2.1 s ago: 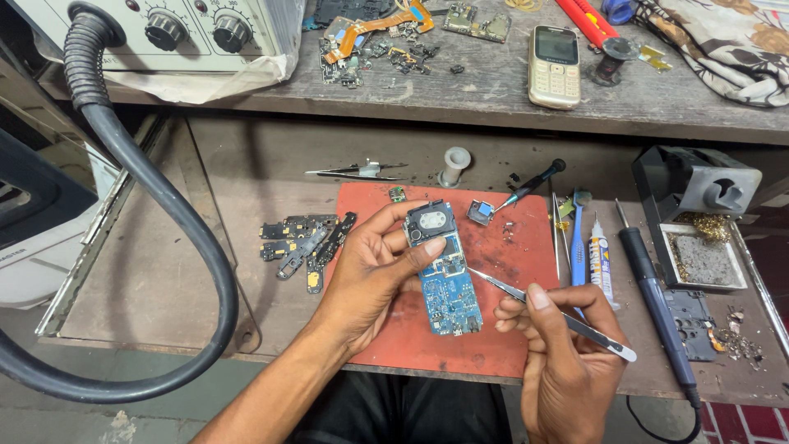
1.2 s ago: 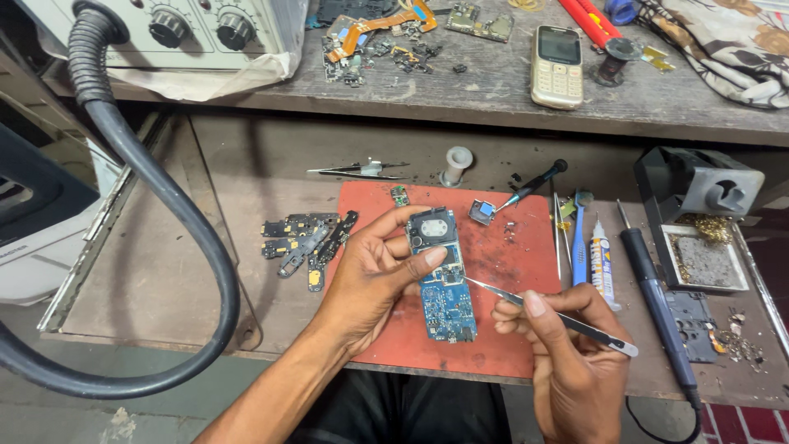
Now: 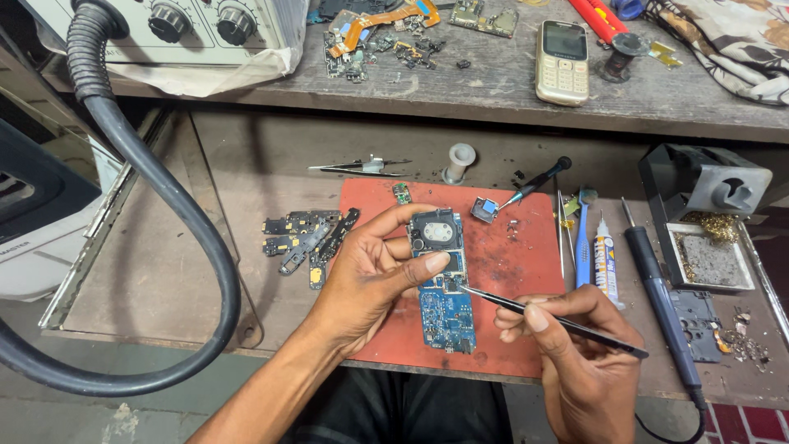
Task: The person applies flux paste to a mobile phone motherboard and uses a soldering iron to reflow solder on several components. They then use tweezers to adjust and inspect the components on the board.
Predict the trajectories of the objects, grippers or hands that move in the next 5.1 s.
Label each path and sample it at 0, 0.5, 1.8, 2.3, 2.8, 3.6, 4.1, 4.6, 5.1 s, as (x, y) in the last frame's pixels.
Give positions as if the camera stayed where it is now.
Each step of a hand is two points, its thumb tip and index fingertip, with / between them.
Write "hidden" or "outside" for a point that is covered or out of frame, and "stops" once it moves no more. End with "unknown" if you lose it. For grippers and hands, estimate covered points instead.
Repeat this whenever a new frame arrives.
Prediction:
blue phone motherboard: (443, 281) (447, 287) (446, 276) (442, 269) (445, 273) (442, 255) (447, 257) stops
silver tweezers: (556, 322) (554, 316) (532, 298) (554, 300) (564, 308) (538, 311) (551, 295) (526, 307) (497, 308)
left hand: (439, 262)/(442, 214) (440, 263)/(451, 218) (437, 251)/(445, 208) (440, 251)/(443, 203) (441, 251)/(446, 207) (427, 239)/(430, 195) (433, 255)/(434, 198) (414, 221)/(438, 214) (416, 225)/(438, 216)
right hand: (535, 310)/(538, 311) (547, 310)/(547, 314) (538, 291)/(535, 297) (558, 288)/(543, 293) (562, 295)/(552, 292) (613, 355)/(545, 291) (565, 323)/(554, 278) (527, 326)/(521, 286) (494, 322)/(495, 319)

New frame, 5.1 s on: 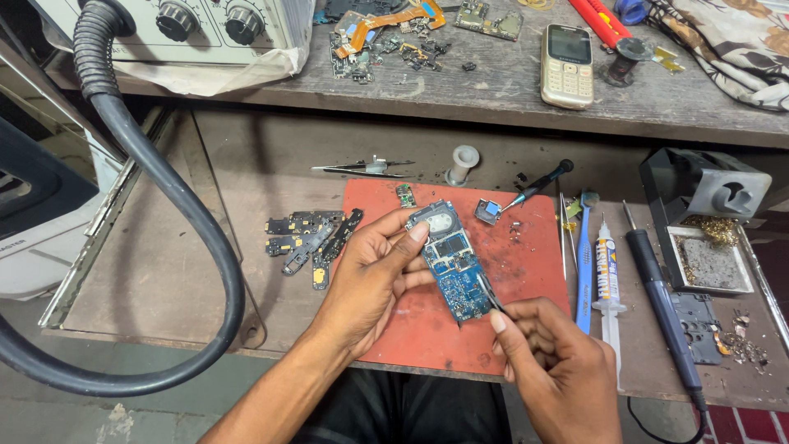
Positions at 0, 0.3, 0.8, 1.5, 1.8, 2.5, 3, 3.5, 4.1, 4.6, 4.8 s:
blue phone motherboard: (451, 261) (449, 261) (450, 258) (447, 265) (446, 261) (438, 252) (442, 251) (445, 248) (438, 242) (424, 243) (418, 240)
silver tweezers: (499, 308) (498, 306) (501, 298) (492, 299) (492, 303) (481, 287) (472, 287) (472, 286) (471, 278) stops
left hand: (420, 225)/(443, 217) (419, 226)/(441, 216) (421, 224)/(440, 210) (425, 231)/(441, 210) (432, 240)/(442, 219) (429, 244)/(429, 192) (437, 249)/(428, 185) (440, 245)/(430, 181) (433, 243)/(416, 182) (422, 242)/(409, 178) (416, 239)/(403, 173)
right hand: (497, 323)/(497, 320) (492, 313)/(499, 318) (495, 305)/(509, 303) (497, 307)/(516, 319) (489, 304)/(508, 313) (481, 292)/(491, 302) (474, 302)/(485, 334) (473, 302)/(475, 345) (474, 292)/(493, 311) (468, 292)/(487, 290) (464, 291)/(483, 278)

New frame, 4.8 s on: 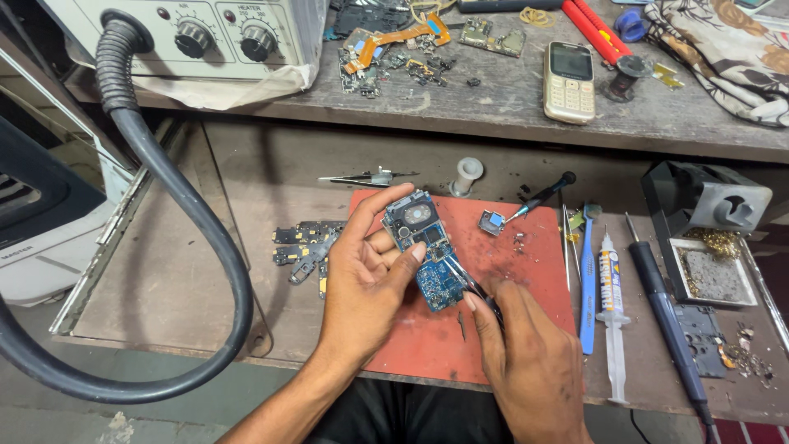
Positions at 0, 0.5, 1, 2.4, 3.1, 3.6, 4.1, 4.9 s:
blue phone motherboard: (427, 250) (422, 284) (424, 287) (390, 276) (397, 281) (449, 294) (445, 267) (445, 278)
silver tweezers: (478, 292) (509, 289) (531, 274) (536, 284) stops
black tweezers: (366, 183) (366, 183) (366, 183) (362, 182) (412, 178) (552, 227) (558, 280) (515, 308)
left hand: (424, 250)/(412, 185) (420, 275)/(410, 215) (423, 281)/(413, 218) (381, 255)/(370, 215) (388, 264)/(376, 219) (439, 278)/(428, 239) (438, 257)/(426, 210) (447, 251)/(447, 196)
right hand: (471, 301)/(489, 288) (498, 293)/(512, 269) (522, 284)/(541, 260) (387, 182)/(379, 171) (432, 189)/(431, 164) (537, 231)/(546, 223) (566, 291)/(576, 284) (506, 326)/(499, 291)

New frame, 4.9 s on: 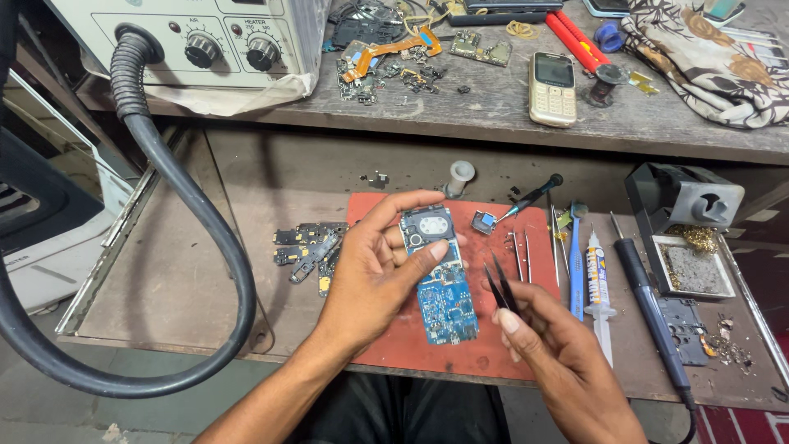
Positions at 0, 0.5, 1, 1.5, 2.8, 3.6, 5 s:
blue phone motherboard: (440, 275) (435, 266) (434, 266) (433, 268) (426, 254) (419, 256) (433, 260)
black tweezers: (507, 303) (484, 300) (473, 292) (466, 287) (450, 285) (455, 293) (460, 280)
left hand: (442, 248)/(440, 198) (438, 247)/(433, 194) (436, 247)/(429, 194) (439, 256)/(434, 200) (429, 246)/(417, 195) (411, 243)/(384, 205) (414, 256)/(418, 239)
right hand: (499, 321)/(492, 288) (478, 310)/(487, 292) (474, 300)/(486, 309) (478, 299)/(490, 328) (463, 294)/(464, 335) (447, 297)/(457, 293) (460, 290)/(472, 304)

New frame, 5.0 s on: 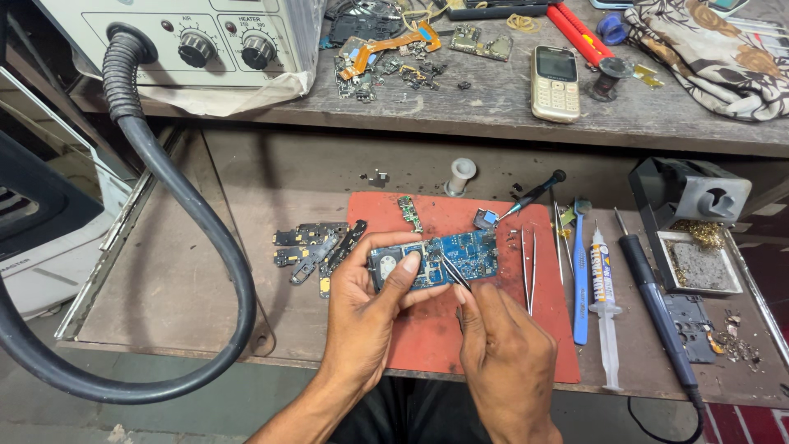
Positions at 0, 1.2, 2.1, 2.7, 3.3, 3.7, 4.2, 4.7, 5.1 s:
blue phone motherboard: (434, 261) (434, 254) (419, 241) (430, 234) (434, 235) (435, 236) (437, 245) stops
black tweezers: (461, 281) (457, 283) (456, 301) (461, 278) (461, 278) (464, 274) (459, 265) stops
left hand: (414, 257)/(419, 240) (410, 251)/(413, 233) (394, 238)/(401, 218) (387, 235)/(404, 209) (394, 242)/(411, 215) (395, 242)/(414, 215) (401, 247)/(419, 223) stops
right hand: (461, 291)/(474, 305) (472, 287)/(478, 322) (467, 274)/(440, 294) (449, 281)/(453, 276) (456, 284)/(461, 281) (460, 282)/(464, 277) (460, 276)/(463, 277) (465, 280)/(455, 296) (468, 278)/(457, 309)

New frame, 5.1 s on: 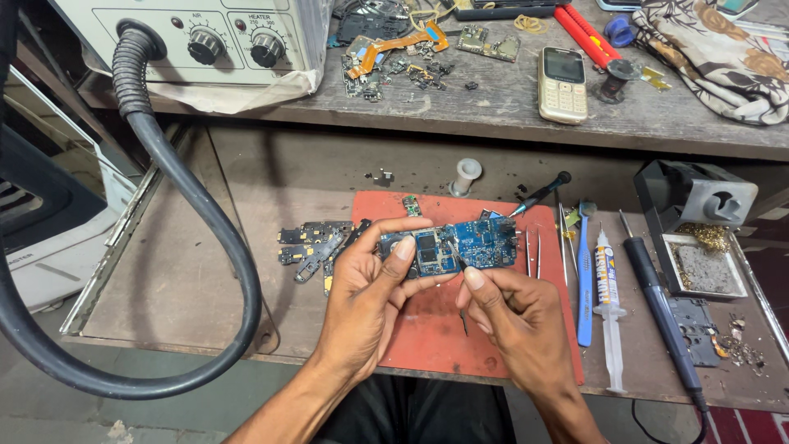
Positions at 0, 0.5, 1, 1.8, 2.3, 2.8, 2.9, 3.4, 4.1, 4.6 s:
black tweezers: (462, 265) (452, 273) (447, 272) (473, 275) (472, 271) (466, 277) (468, 278) (458, 267) (460, 271) (445, 278)
left hand: (407, 243)/(428, 226) (400, 242)/(426, 229) (394, 243)/(418, 225) (414, 257)/(430, 235) (416, 259)/(432, 239) (419, 264)/(434, 247) (420, 265)/(435, 248) (419, 268)/(432, 251) (420, 265)/(430, 248) (417, 260)/(429, 243)
right hand: (472, 278)/(461, 308) (465, 284)/(464, 323) (461, 287)/(444, 311) (466, 287)/(458, 278) (466, 281)/(464, 280) (484, 280)/(472, 318) (485, 282)/(475, 318) (462, 284)/(455, 308) (456, 285)/(465, 285) (463, 285)/(419, 296)

